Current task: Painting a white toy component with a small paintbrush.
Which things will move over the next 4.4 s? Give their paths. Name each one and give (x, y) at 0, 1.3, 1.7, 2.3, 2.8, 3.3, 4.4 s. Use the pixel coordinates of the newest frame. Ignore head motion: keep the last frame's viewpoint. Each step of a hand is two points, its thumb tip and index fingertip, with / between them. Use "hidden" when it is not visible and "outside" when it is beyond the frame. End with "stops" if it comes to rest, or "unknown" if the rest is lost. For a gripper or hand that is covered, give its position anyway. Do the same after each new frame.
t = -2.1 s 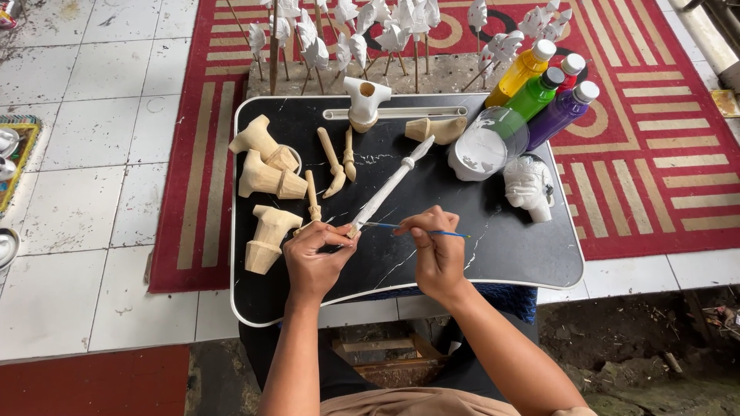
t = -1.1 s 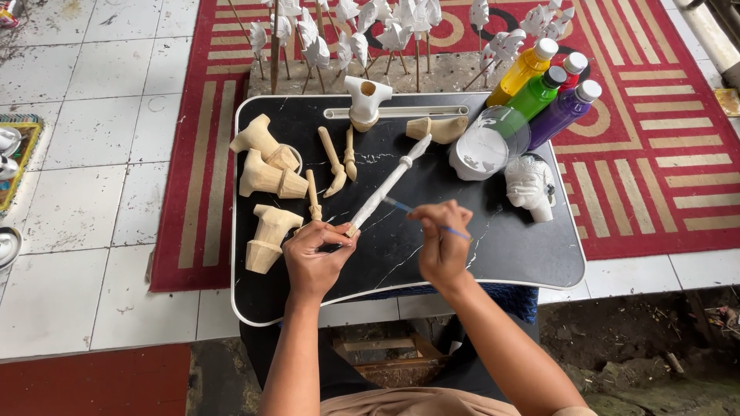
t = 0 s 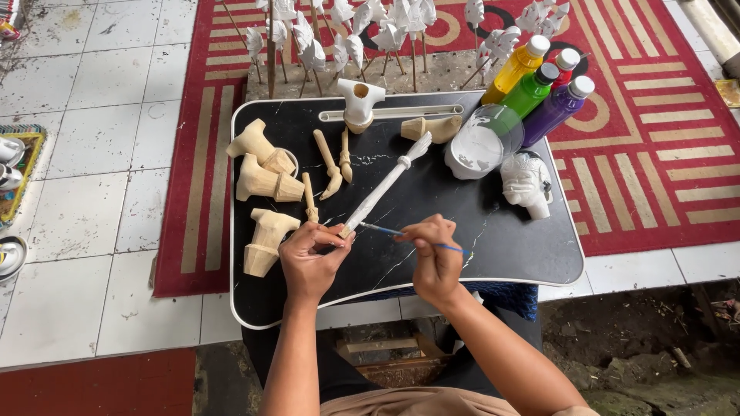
small blue paintbrush: (413, 237) (453, 187) (415, 225) (437, 206) (471, 199) (451, 182) (467, 167)
right hand: (420, 238)/(404, 239) (454, 181)/(441, 184) (423, 226)/(407, 228) (435, 205)/(424, 203) (480, 197)/(462, 200) (449, 178)/(438, 179) (477, 160)/(461, 166)

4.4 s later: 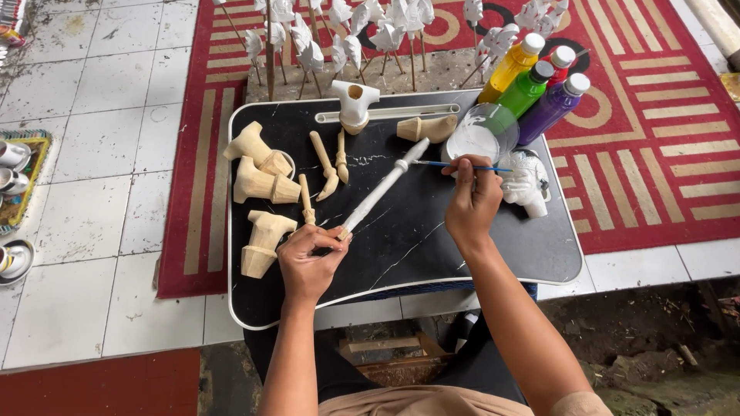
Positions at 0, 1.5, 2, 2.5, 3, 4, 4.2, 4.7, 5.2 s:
small blue paintbrush: (461, 165) (460, 172) (463, 175) (457, 183) stops
left hand: (350, 236)/(343, 247) (349, 237)/(344, 249) (350, 236)/(342, 247) (349, 234)/(342, 235) (354, 237)/(344, 234) (351, 233)/(351, 226) (348, 233)/(347, 227) (352, 236)/(345, 224) (359, 241)/(345, 232)
right hand: (470, 158)/(455, 165) (469, 166)/(452, 170) (472, 170)/(456, 174) (466, 180)/(451, 182) (453, 184)/(440, 184) stops

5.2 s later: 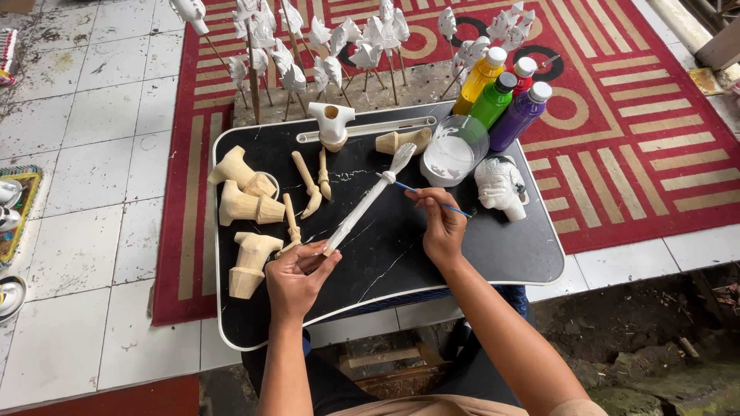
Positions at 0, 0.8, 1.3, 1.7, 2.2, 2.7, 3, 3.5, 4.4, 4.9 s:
white-painted wooden puppet arm: (370, 198) (357, 199) stops
small blue paintbrush: (432, 199) (445, 200) (442, 197) (440, 199) (436, 202) (418, 213) (408, 223) (396, 231) (405, 217) (395, 232)
left hand: (341, 256)/(328, 248) (307, 238)/(305, 235) (304, 238)/(303, 236) (305, 238)/(304, 236) (304, 237)/(303, 235) (310, 237)/(308, 237) (311, 237)/(310, 235) stops
right hand: (428, 197)/(418, 197) (455, 199)/(440, 198) (447, 195)/(433, 196) (440, 197)/(428, 197) (435, 200)/(424, 199) (418, 214)/(407, 211) (409, 225)/(396, 221) (397, 231)/(385, 230) (409, 216)/(397, 217) (393, 230)/(382, 230)

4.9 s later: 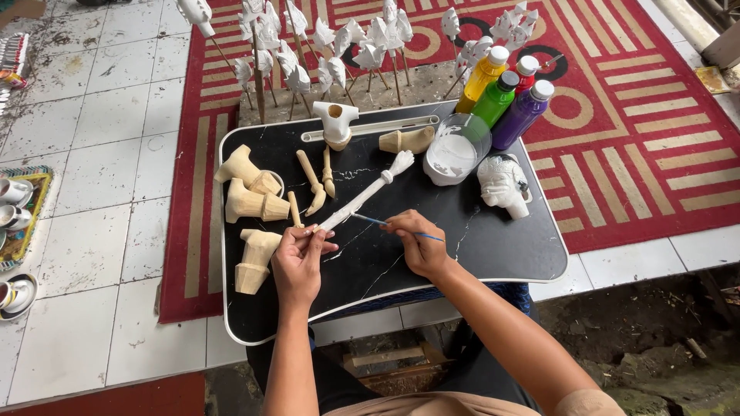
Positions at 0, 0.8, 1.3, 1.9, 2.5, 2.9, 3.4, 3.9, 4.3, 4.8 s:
small blue paintbrush: (399, 228) (400, 220) (407, 216) (415, 213) (395, 231) (418, 208) (405, 221) (419, 208) (417, 207) (404, 214)
right hand: (397, 226)/(386, 226) (402, 220)/(389, 221) (407, 217)/(396, 214) (418, 214)/(405, 212) (391, 231)/(382, 229) (420, 208)/(410, 206) (406, 221)/(393, 220) (420, 209)/(408, 207) (422, 209)/(409, 208) (406, 217)/(396, 215)

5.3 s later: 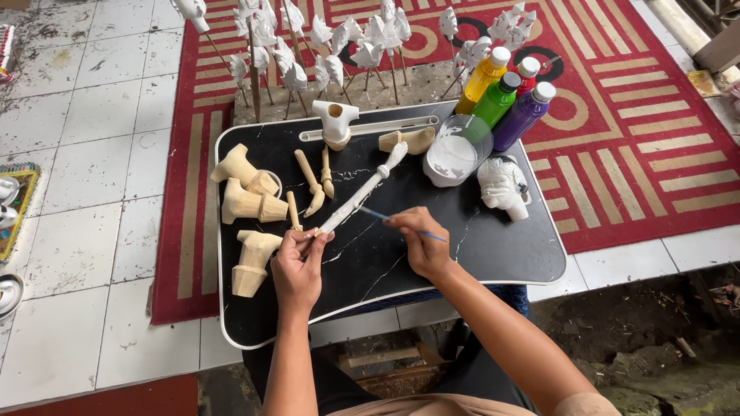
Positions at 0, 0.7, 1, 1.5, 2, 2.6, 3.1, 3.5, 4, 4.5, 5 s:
small blue paintbrush: (402, 224) (412, 216) (395, 228) (417, 213) (430, 198) (493, 172) (519, 136) (502, 132) (494, 132) (486, 133) (484, 133)
right hand: (402, 225)/(391, 223) (417, 218)/(404, 217) (397, 228)/(385, 229) (421, 214)/(410, 213) (444, 192)/(429, 196) (517, 170)/(496, 168) (535, 131)/(516, 133) (512, 121)/(495, 129) (498, 123)/(485, 132) (481, 125)/(473, 135) (477, 128)/(470, 138)

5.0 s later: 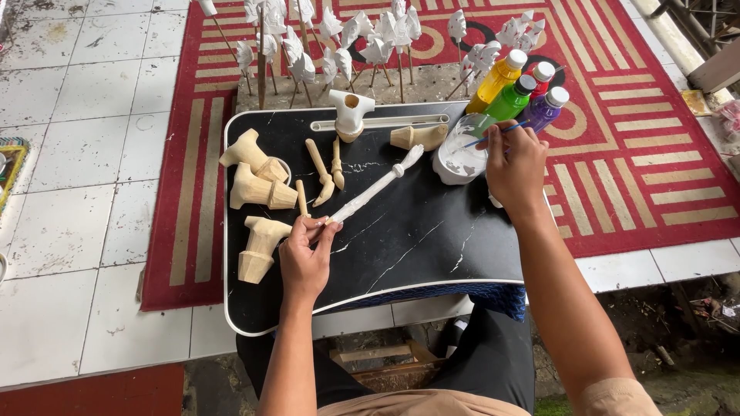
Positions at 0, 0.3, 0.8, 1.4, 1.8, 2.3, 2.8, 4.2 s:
small blue paintbrush: (499, 133) (500, 133) (497, 134) (497, 130) (497, 131) (533, 129) (455, 189) (441, 196)
right hand: (493, 127)/(485, 136) (505, 124)/(493, 132) (492, 125)/(485, 133) (496, 122)/(490, 133) (498, 121)/(491, 133) (550, 118)/(526, 125) (472, 193)/(453, 188) (449, 197)/(436, 194)

